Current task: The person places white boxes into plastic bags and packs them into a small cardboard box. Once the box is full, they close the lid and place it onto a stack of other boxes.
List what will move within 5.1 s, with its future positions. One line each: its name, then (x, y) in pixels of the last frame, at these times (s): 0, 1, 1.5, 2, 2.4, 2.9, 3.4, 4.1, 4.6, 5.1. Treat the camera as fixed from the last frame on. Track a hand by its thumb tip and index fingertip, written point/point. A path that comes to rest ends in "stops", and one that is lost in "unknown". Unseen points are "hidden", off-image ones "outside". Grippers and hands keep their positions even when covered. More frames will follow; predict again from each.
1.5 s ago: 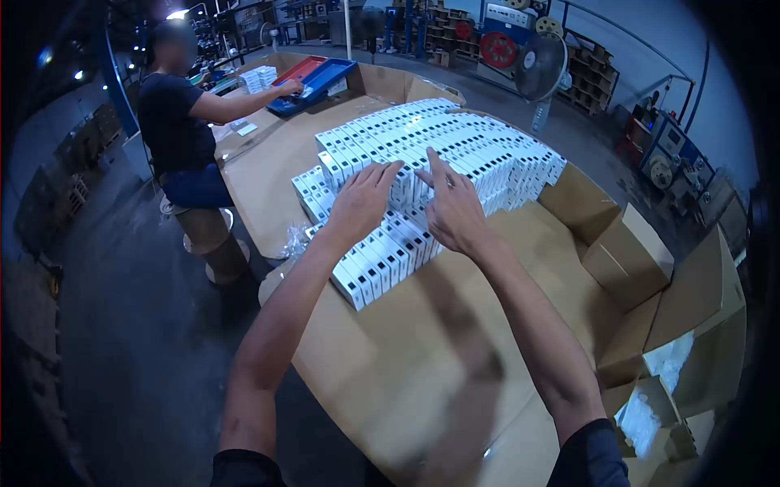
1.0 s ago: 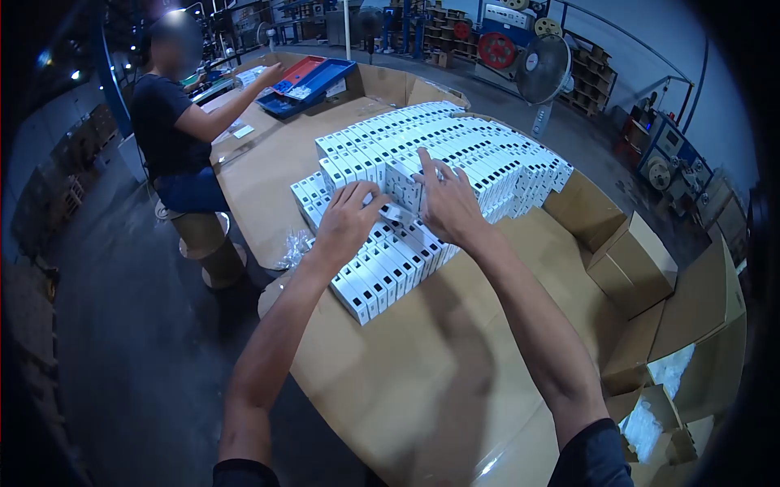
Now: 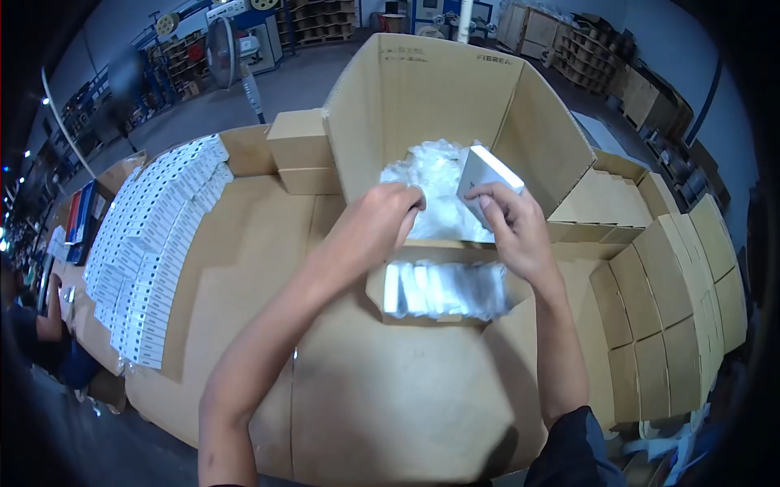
small white product box: (487, 183) (502, 142) (496, 142) (501, 139) (496, 133) (502, 193) (481, 327) (472, 370) (480, 364) (460, 373)
clear plastic bag: hidden (464, 154) (443, 149) (450, 165) (455, 172) (475, 235) (422, 344) (406, 376) (414, 359) (397, 389)
left hand: (410, 215)/(418, 204) (449, 144)/(445, 143) (419, 120)/(407, 125) (424, 152)/(419, 146) (438, 153)/(464, 121) (448, 259)/(446, 229) (407, 379)/(394, 375) (423, 411)/(411, 400) (359, 383)/(341, 346) (388, 400)/(371, 373)
right hand: (486, 203)/(477, 201) (466, 167)/(478, 144) (479, 155)/(485, 162) (487, 152)/(488, 160) (494, 137)/(492, 161) (507, 193)/(487, 208) (457, 360)/(459, 354) (446, 401)/(453, 398) (449, 399)/(456, 397) (439, 402)/(444, 403)

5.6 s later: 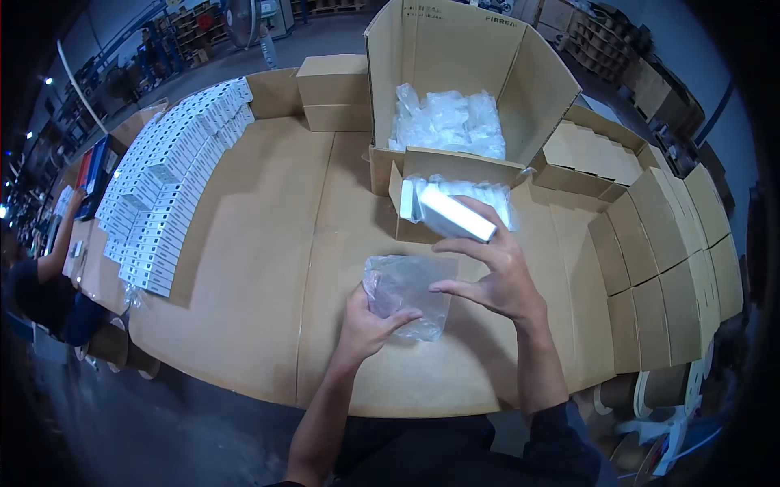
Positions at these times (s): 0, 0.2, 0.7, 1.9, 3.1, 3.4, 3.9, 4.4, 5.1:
small white product box: (456, 215) (441, 237) (449, 210) (396, 267) (409, 294) (396, 292) (406, 300) stops
clear plastic bag: (409, 295) (402, 285) (410, 297) (395, 297) (406, 286) (396, 287) (405, 291) (402, 290) (407, 302)
left hand: (421, 309)/(403, 276) (422, 308)/(398, 274) (423, 319)/(399, 278) (368, 280)/(380, 267) (386, 286)/(391, 274) (372, 277)/(385, 277) (383, 281)/(389, 273) (375, 281)/(388, 282) (393, 308)/(396, 288)
right hand: (440, 275)/(449, 251) (430, 293)/(442, 278) (458, 221)/(465, 200) (432, 248)/(415, 227) (442, 275)/(438, 278) (411, 302)/(429, 265) (430, 284)/(419, 277) (434, 302)/(428, 291) (426, 310)/(423, 289)

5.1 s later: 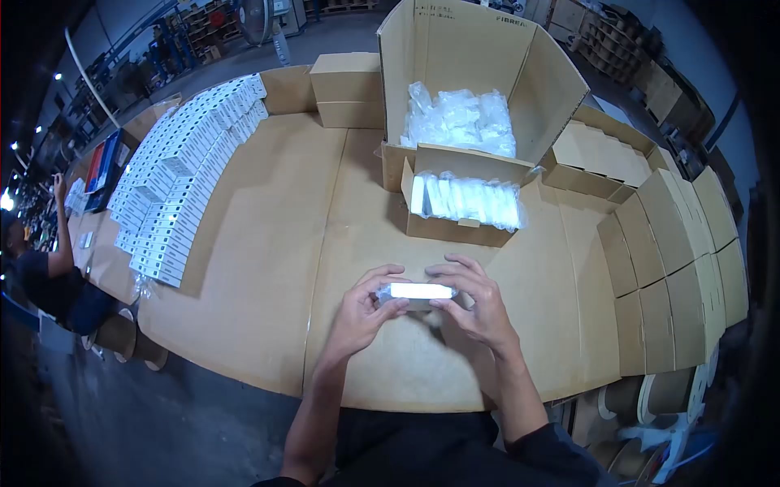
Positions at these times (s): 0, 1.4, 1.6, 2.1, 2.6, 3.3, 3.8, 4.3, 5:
small white product box: (418, 293) (431, 185) (431, 186) (430, 204) (430, 204) (415, 270) (416, 271) hidden hidden
clear plastic bag: (416, 296) (431, 180) (431, 181) (431, 202) (431, 202) (416, 269) (416, 269) hidden hidden
small lidded cardboard box: (464, 206) (464, 206) (464, 206) (464, 206) (461, 219) (452, 271) stops
left hand: (402, 301)/(405, 281) (396, 228)/(400, 195) (396, 224)/(402, 193) (411, 219)/(382, 175) (398, 218)/(390, 229) (395, 215)/(408, 220) (440, 317)/(387, 231) (453, 300)/(407, 216) (452, 278)/(380, 206)
right hand: (434, 304)/(432, 283) (427, 202)/(432, 184) (415, 210)/(432, 183) (445, 228)/(477, 198) (531, 211)/(526, 220) (498, 301)/(508, 268) (477, 310)/(509, 263) (468, 296)/(504, 261) (457, 286)/(501, 258)

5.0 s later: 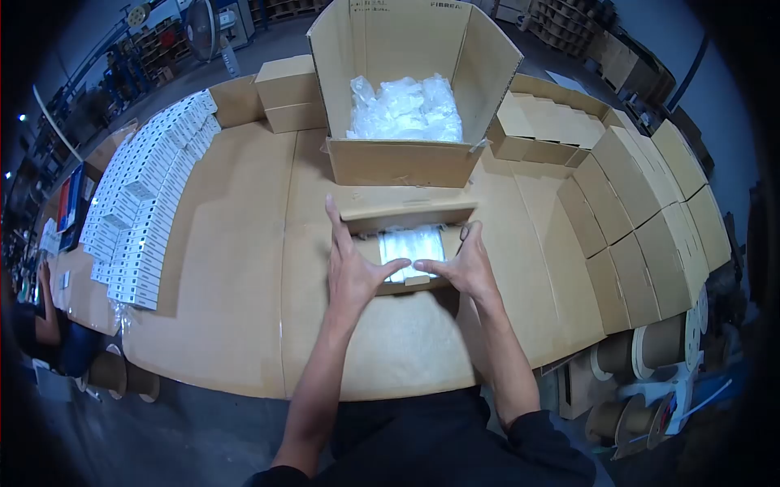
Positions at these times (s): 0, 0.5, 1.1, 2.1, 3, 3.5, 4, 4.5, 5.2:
small lidded cardboard box: (409, 252) (414, 258) (412, 259) (410, 259) (406, 258) (409, 252) (418, 249) (674, 142) (669, 160)
left hand: (408, 258)/(326, 197) (386, 276)/(367, 254) (368, 284)/(374, 264) (405, 295)/(402, 287) (406, 285)/(394, 284) (406, 281)/(385, 265) (381, 276)/(357, 229) (653, 101)/(649, 82) (658, 129)/(661, 126)
right hand: (416, 266)/(458, 233) (444, 273)/(470, 262) (422, 294)/(426, 288) (429, 290)/(429, 282) (427, 281)/(434, 286) (428, 274)/(464, 254) (450, 294)/(486, 232) (704, 190)/(722, 174) (691, 189)/(705, 186)

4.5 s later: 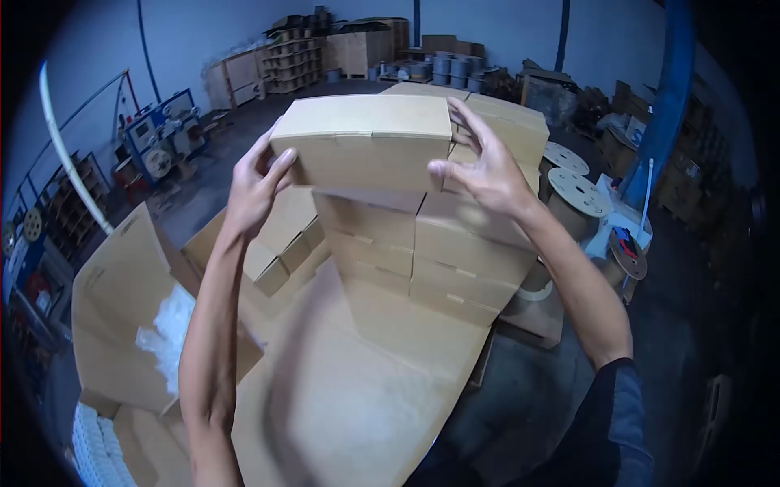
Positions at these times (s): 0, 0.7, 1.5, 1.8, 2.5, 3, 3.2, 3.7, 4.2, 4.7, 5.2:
small lidded cardboard box: (364, 144) (405, 129) stops
small lidded cardboard box: (258, 268) hidden hidden hidden (244, 253) (270, 295) (295, 330) (273, 451) (266, 462) (221, 424) (216, 424)
left hand: (293, 151)/(286, 124) (367, 121)/(372, 111) (356, 119)/(353, 122) (300, 121)/(293, 130) (263, 243)/(229, 244) (295, 298)/(262, 286) (318, 354)/(290, 326) (228, 454)/(209, 449) (265, 474)/(222, 458) (216, 437)/(184, 434) (205, 440)/(200, 446)
right hand: (429, 166)/(449, 102) (445, 135)/(459, 110) (456, 122)/(459, 111) (371, 120)/(394, 127) (277, 265)/(268, 223) (306, 284)/(310, 285) (321, 314)/(335, 299) (309, 446)/(295, 385) (301, 453)/(273, 409) (254, 411)/(227, 370) (242, 409)/(226, 378)

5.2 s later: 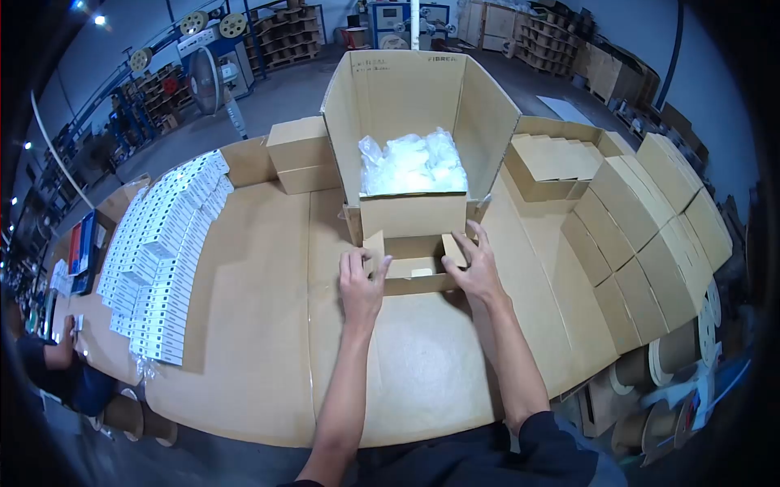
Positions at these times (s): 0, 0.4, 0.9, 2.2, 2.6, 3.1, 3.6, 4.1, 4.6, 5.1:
small lidded cardboard box: (416, 253) (419, 251) (430, 243) (426, 232) stops
small white product box: hidden hidden hidden (107, 313) (108, 313) (108, 323) (203, 252) (442, 141) (443, 136) (448, 124)
clear plastic bag: hidden hidden hidden hidden hidden hidden hidden hidden (398, 165) (410, 135)
left hand: (385, 258)/(367, 260) (376, 248)/(365, 250) (390, 243)/(371, 243) (119, 309)/(103, 296) (112, 321)/(100, 303) (109, 337)/(102, 326) (214, 283)/(201, 274) (391, 159)/(390, 154) (392, 174)/(393, 163) (408, 127)/(405, 130)
right hand: (448, 260)/(458, 226) (487, 236)/(489, 227) (494, 232)/(498, 227) (148, 287)/(133, 270) (121, 302)/(97, 286) (120, 301)/(97, 284) (208, 255)/(202, 235) (440, 151)/(437, 150) (436, 147)/(432, 145) (424, 146)/(436, 123)

